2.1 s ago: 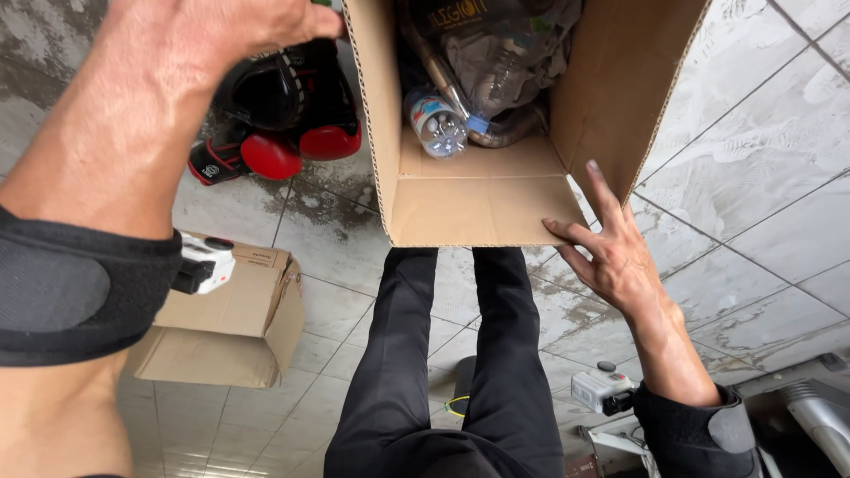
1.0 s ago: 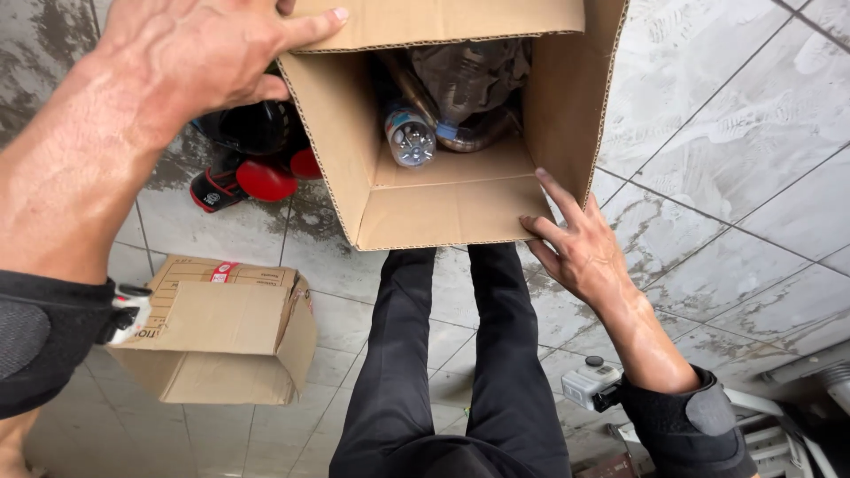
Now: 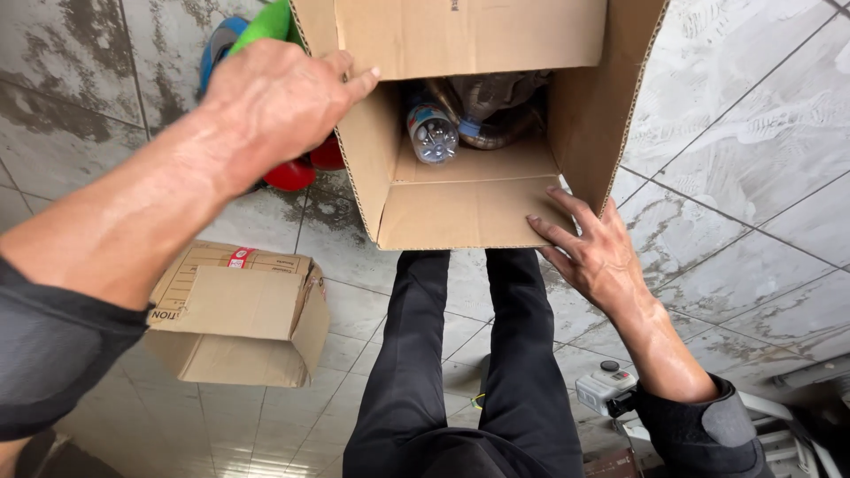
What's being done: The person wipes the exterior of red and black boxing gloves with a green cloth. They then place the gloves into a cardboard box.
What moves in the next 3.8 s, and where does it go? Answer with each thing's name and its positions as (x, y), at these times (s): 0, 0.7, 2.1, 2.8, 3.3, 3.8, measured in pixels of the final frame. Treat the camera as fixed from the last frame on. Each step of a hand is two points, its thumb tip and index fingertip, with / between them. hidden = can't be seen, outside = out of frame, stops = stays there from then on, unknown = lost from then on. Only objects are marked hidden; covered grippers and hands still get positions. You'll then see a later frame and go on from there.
plain brown cardboard box: (475, 104) (499, 105) (505, 77) (490, 69) (478, 65) (478, 86)
green cleaning cloth: (263, 29) (308, 9) (345, 45) (355, 65) (352, 81) (376, 113)
left hand: (326, 81)/(369, 68) (378, 132)/(379, 40) (457, 211)/(421, 108) (451, 138)/(417, 87) (440, 158)/(424, 148) (457, 207)/(465, 193)
right hand: (547, 246)/(534, 218) (553, 243)/(540, 215) (550, 215)/(570, 190) (586, 197)/(589, 175) (600, 174)/(599, 161) (623, 158)/(604, 157)

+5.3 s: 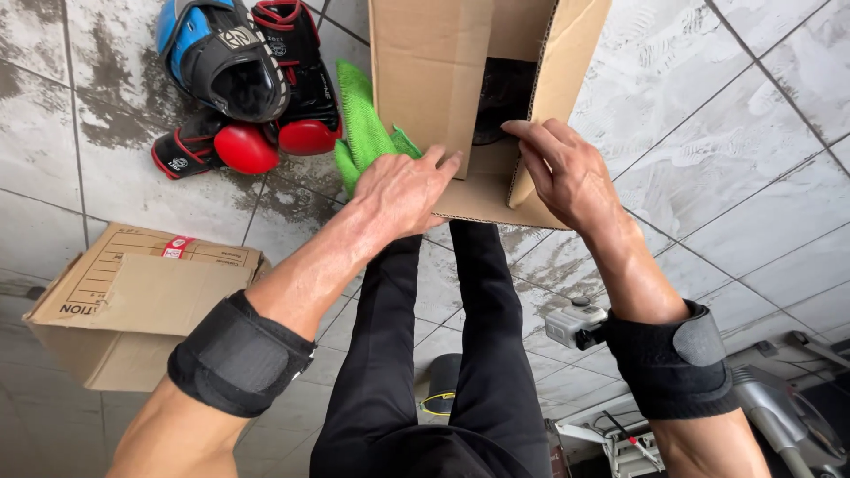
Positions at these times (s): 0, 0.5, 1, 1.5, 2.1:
plain brown cardboard box: (478, 86) (480, 79) (478, 91) (486, 91) (505, 59)
green cleaning cloth: (365, 133) (363, 110) (363, 118) (369, 112) (351, 77)
left hand: (439, 219)/(452, 152) (437, 202)/(428, 158) (429, 219)/(435, 153) (441, 208)/(430, 175) (470, 152)/(432, 91)
right hand: (524, 149)/(510, 126) (501, 137)/(495, 107) (504, 149)/(478, 124) (558, 161)/(573, 161) (566, 166)/(586, 170)

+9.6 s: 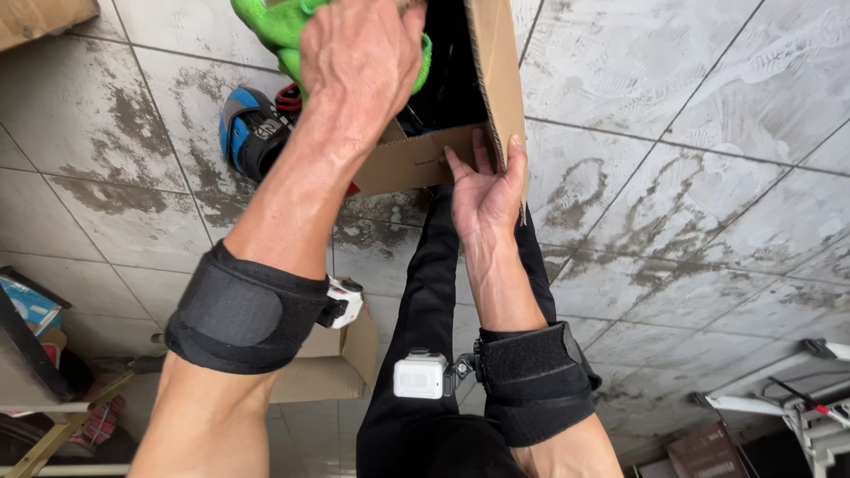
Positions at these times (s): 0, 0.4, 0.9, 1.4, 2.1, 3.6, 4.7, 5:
plain brown cardboard box: (445, 86) (455, 88) (449, 83) (446, 74) (403, 75) (366, 95) (328, 46) outside
green cleaning cloth: (286, 29) (280, 15) (285, 20) (285, 11) (291, 23) (309, 87) (297, 99) outside
left hand: (420, 8)/outside (467, 13)/outside (468, 21)/outside (432, 32)/(380, 9) (318, 58)/(315, 41) (390, 79)/(358, 50) (334, 112)/(330, 119) outside
right hand: (517, 139)/(506, 125) (512, 137)/(493, 131) (424, 131)/(439, 139) (384, 146)/(407, 123) (401, 113)/(432, 61) (424, 97)/(419, 32) outside outside

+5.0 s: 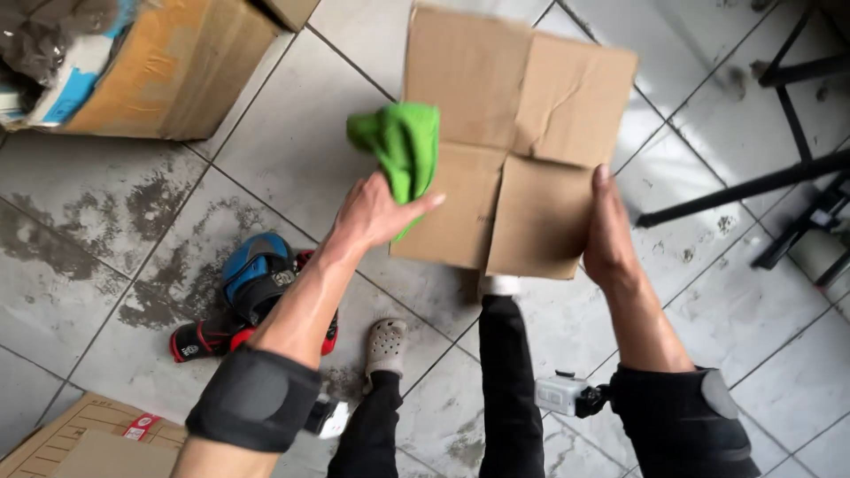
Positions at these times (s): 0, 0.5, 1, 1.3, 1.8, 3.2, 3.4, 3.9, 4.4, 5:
plain brown cardboard box: (511, 149) outside outside outside (703, 95) hidden hidden hidden hidden hidden
green cleaning cloth: (401, 146) (566, 32) (590, 12) (563, 74) (503, 236) (332, 339) (342, 287) (276, 300) (189, 422) (196, 435)
red and black boxing glove: (316, 303) (316, 303) (316, 303) (316, 303) (316, 303) (316, 303) (316, 303) (310, 351) (227, 402) (188, 386)
left hand: (438, 204)/(411, 190) (579, 79)/(541, 57) (599, 50)/(565, 54) (546, 83)/(528, 99) (509, 249)/(496, 221) (272, 401)/(267, 392) (328, 347)/(300, 328) (324, 366)/(315, 336) (153, 429)/(184, 376) (139, 425)/(189, 374)
right hand: (603, 175)/(585, 164) (659, 108)/(703, 97) (652, 114)/(626, 71) (712, 45)/outside (508, 280)/(500, 210) (318, 318)/(309, 310) (343, 273)/(326, 267) (260, 286)/(248, 279) (221, 414)/(197, 425) (229, 438)/(216, 448)

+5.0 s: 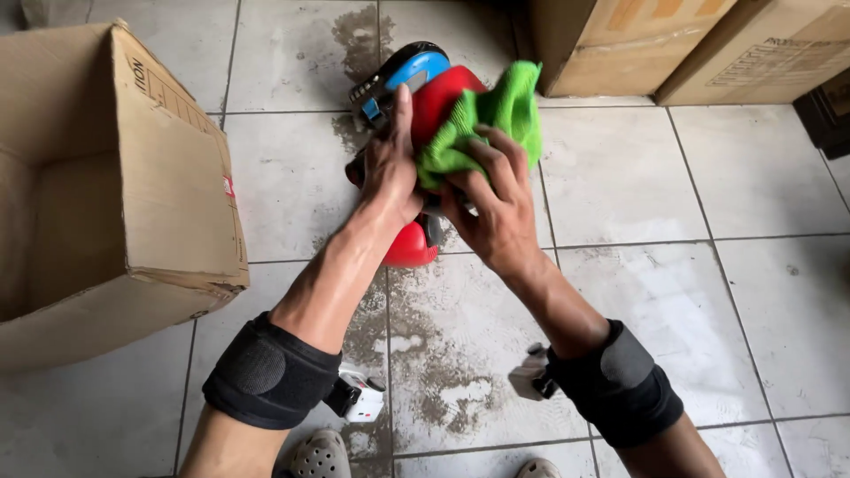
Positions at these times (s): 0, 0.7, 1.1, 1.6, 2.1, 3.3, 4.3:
green cleaning cloth: (485, 122) (515, 132) (540, 107) (526, 126) hidden (504, 86) (512, 131)
red and black boxing glove: (441, 126) (456, 129) (475, 160) (446, 133) (485, 151) (415, 169) (424, 183)
left hand: (391, 87)/(426, 134) (451, 128)/(459, 104) (446, 113)/(444, 111) (358, 88)/(393, 76) (446, 103)/(392, 99) (396, 119)/(372, 80) (418, 120)/(420, 83)
right hand: (451, 190)/(457, 168) (487, 204)/(472, 183) (559, 138)/(533, 107) (469, 211)/(493, 126) (568, 153)/(503, 136) (503, 139)/(489, 93) (528, 118)/(479, 113)

